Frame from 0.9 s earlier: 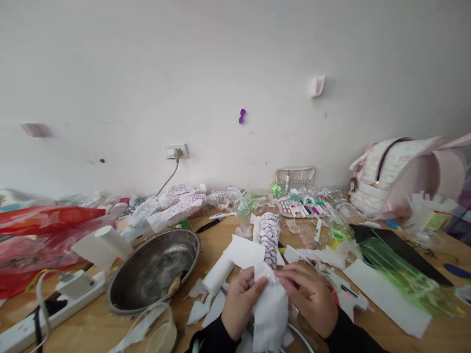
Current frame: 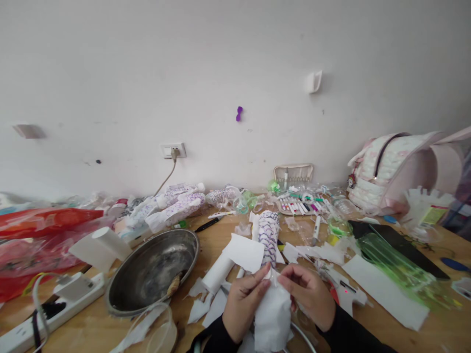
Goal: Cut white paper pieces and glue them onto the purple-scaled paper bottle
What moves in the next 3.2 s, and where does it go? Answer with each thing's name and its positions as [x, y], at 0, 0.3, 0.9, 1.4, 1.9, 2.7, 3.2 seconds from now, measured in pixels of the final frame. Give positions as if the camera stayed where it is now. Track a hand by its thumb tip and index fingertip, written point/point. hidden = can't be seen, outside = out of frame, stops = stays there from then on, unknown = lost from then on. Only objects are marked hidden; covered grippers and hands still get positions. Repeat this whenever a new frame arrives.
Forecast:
white paper piece: [272, 311] [272, 314] [270, 312] [270, 308] [270, 312] [270, 306] [270, 300]
left hand: [270, 282]/[271, 265] [270, 282]/[276, 276] [272, 280]/[260, 264] [275, 284]/[263, 266] [273, 282]/[268, 279] stops
right hand: [278, 278]/[280, 285] [278, 277]/[279, 285] [276, 280]/[280, 288] [277, 284]/[279, 288] [277, 284]/[277, 289] [278, 287]/[274, 288] [278, 275]/[276, 271]

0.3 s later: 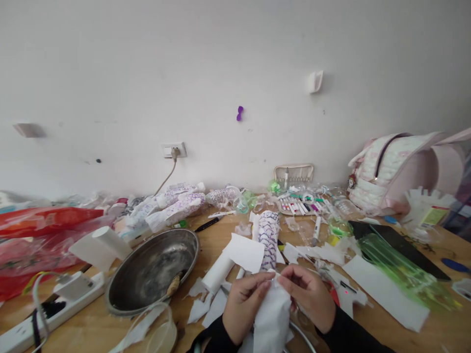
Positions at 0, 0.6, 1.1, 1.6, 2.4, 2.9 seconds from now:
white paper piece: [272, 314] [270, 312] [269, 308] [269, 313] [270, 306] [270, 300]
left hand: [270, 282]/[276, 276] [272, 280]/[260, 264] [275, 284]/[263, 266] [273, 283]/[268, 279] stops
right hand: [278, 277]/[279, 286] [276, 280]/[280, 289] [277, 284]/[279, 288] [277, 285]/[277, 290] [278, 287]/[274, 289] [278, 276]/[276, 271]

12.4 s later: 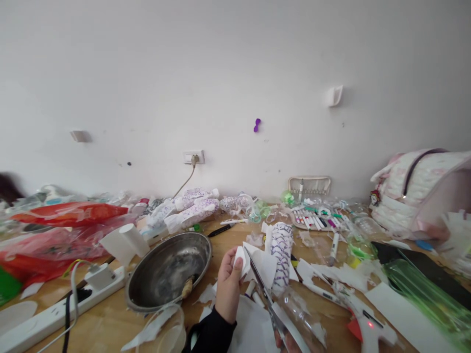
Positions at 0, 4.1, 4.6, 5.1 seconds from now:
white paper piece: [242, 261] [242, 264] [266, 276] [268, 285]
left hand: [245, 256]/[241, 250] [244, 257]/[241, 257] [264, 269]/[261, 279] [273, 278]/[272, 282]

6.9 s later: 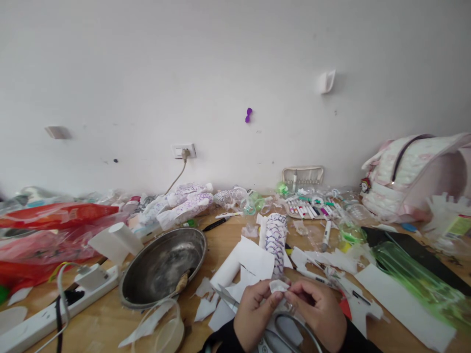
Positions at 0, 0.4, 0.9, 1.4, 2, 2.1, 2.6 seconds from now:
left hand: [282, 292]/[290, 288] [274, 279]/[280, 277] [275, 280]/[280, 276] [282, 293]/[287, 295] [289, 295]/[288, 303] [288, 293]/[289, 302] [282, 285]/[292, 298]
right hand: [286, 290]/[291, 305] [289, 286]/[289, 298] [282, 295]/[278, 300] [285, 295]/[296, 314] [289, 291]/[295, 312] [289, 289]/[295, 309] [288, 289]/[293, 304]

